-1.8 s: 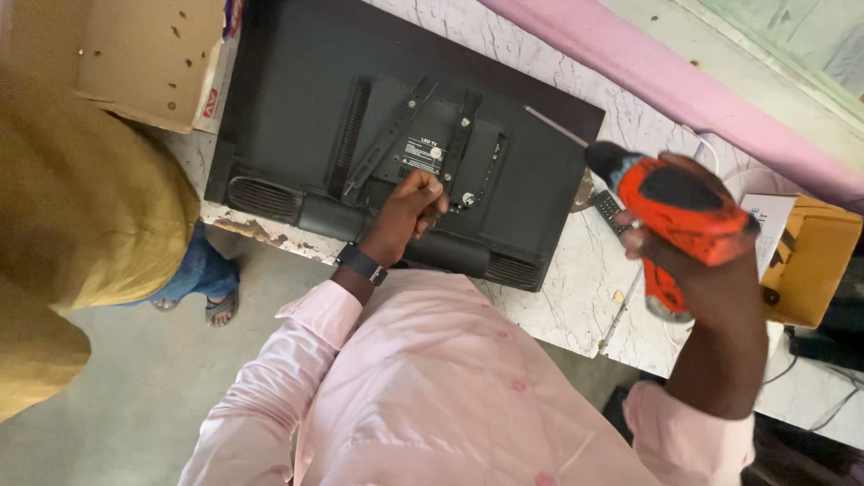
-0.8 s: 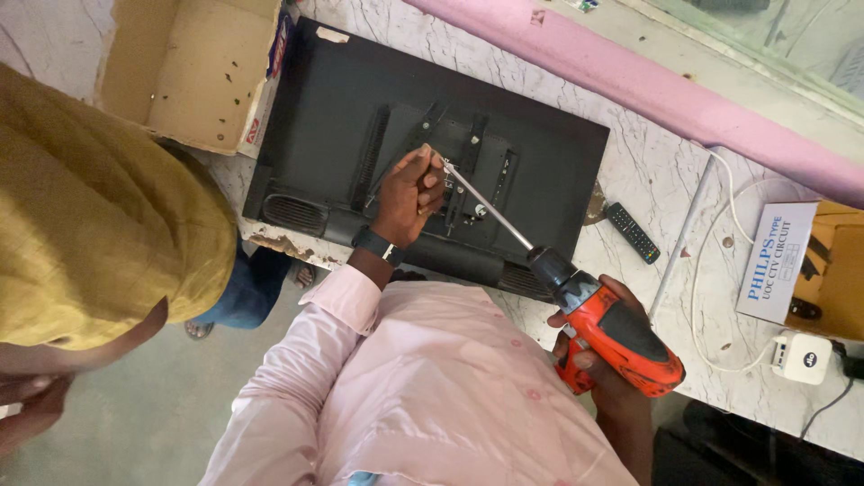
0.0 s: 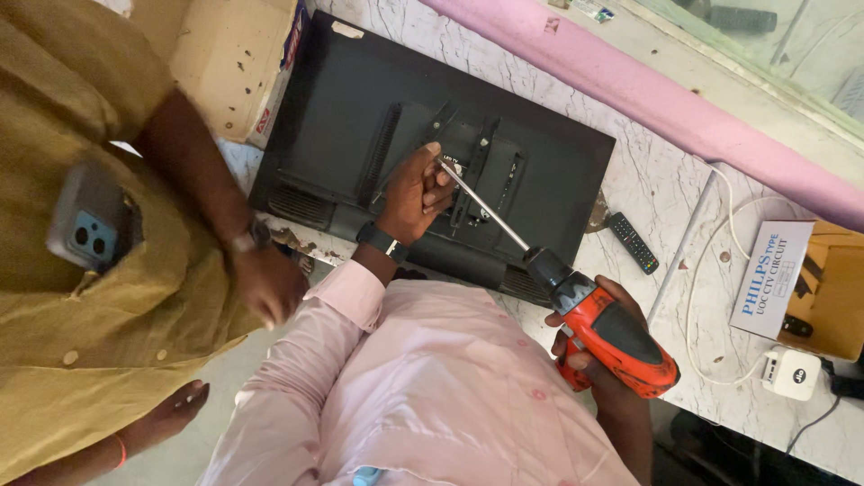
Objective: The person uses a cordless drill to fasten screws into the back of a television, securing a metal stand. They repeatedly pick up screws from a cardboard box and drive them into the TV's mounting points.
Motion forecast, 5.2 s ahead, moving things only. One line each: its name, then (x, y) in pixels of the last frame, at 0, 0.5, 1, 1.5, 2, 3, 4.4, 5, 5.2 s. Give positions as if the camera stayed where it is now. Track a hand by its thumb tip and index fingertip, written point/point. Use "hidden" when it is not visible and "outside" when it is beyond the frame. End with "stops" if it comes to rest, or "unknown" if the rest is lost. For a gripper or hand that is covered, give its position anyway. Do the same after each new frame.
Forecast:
orange and black cordless drill: (605, 331) (591, 343) (638, 291) (633, 182) (596, 106) (622, 127) (611, 92) (602, 87) (598, 88)
small metal screw: (439, 161) (447, 171) (450, 159) (494, 87) (488, 51) (504, 57) (488, 49) (473, 53) (472, 54)
left hand: (434, 145)/(434, 177) (445, 155)/(440, 174) (443, 144)/(441, 167) (478, 150)/(456, 104) (477, 146)/(462, 93) (465, 159)/(461, 95) (479, 131)/(464, 77) (477, 135)/(456, 94) (480, 131)/(456, 91)
right hand: (574, 360)/(600, 278) (574, 352)/(587, 295) (638, 314)/(599, 278) (607, 194)/(609, 168) (571, 128)/(583, 81) (591, 144)/(612, 105) (584, 116)/(592, 76) (579, 112)/(583, 73) (576, 113)/(580, 73)

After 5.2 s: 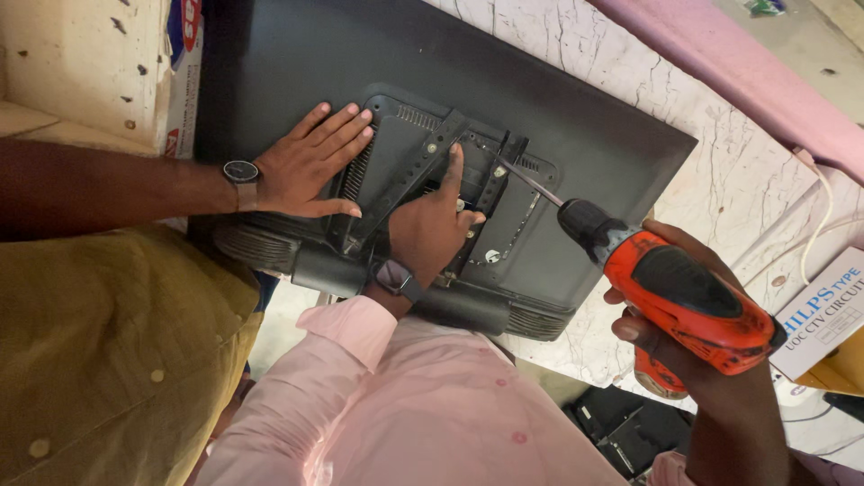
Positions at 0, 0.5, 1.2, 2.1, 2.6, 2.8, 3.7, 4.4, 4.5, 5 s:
orange and black cordless drill: (675, 293) (664, 277) (639, 280) (628, 258) (625, 253) (623, 256) (634, 244) (632, 307) (698, 366) outside
small metal screw: (474, 138) (469, 143) (460, 150) (443, 155) (440, 157) (437, 159) (439, 157) hidden hidden hidden
left hand: (482, 216)/(451, 146) (478, 217)/(451, 145) (477, 219)/(451, 145) (476, 222)/(449, 147) (476, 222)/(448, 146) (476, 222)/(449, 147) (475, 224)/(448, 148) (471, 238)/(446, 158) (469, 239)/(444, 174) (397, 308)/(406, 297)
right hand: (623, 329)/(654, 231) (617, 317)/(642, 221) (585, 324)/(617, 216) (570, 310)/(585, 201) (565, 305)/(576, 197) (561, 307)/(574, 203) (576, 300)/(587, 195) (581, 358)/(619, 243) (622, 400)/(681, 287) outside

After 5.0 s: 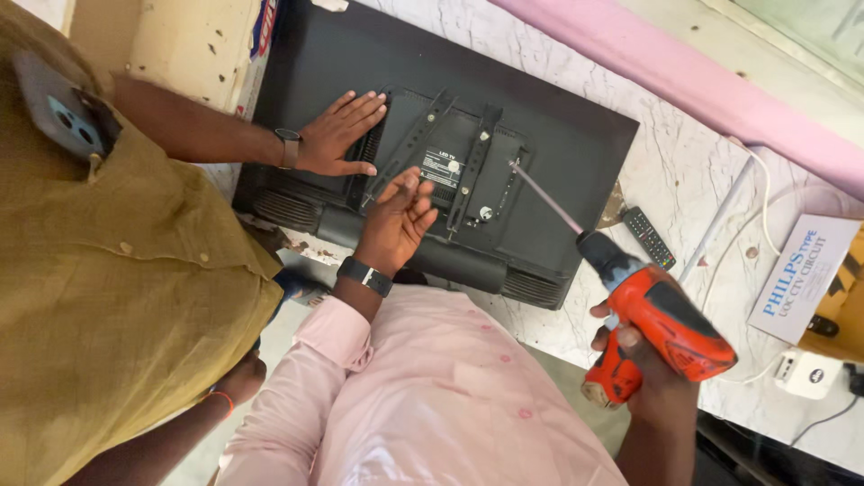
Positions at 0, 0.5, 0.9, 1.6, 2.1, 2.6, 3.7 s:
orange and black cordless drill: (656, 315) (617, 401) (580, 403) (572, 410) (569, 410) (556, 401) (527, 135)
small metal screw: hidden (418, 196) (406, 184) (389, 195) (388, 193) (394, 195) (383, 75)
left hand: (408, 182)/(415, 176) (414, 195)/(419, 193) (399, 188)/(409, 169) (369, 187)/(377, 182) (369, 187)/(381, 178) (380, 187)/(384, 174) (396, 122)/(402, 119)
right hand: (622, 333)/(639, 276) (580, 428)/(609, 345) (532, 425)/(579, 337) (518, 434)/(565, 343) (515, 440)/(556, 342) (510, 418)/(557, 343) (494, 161)/(508, 108)

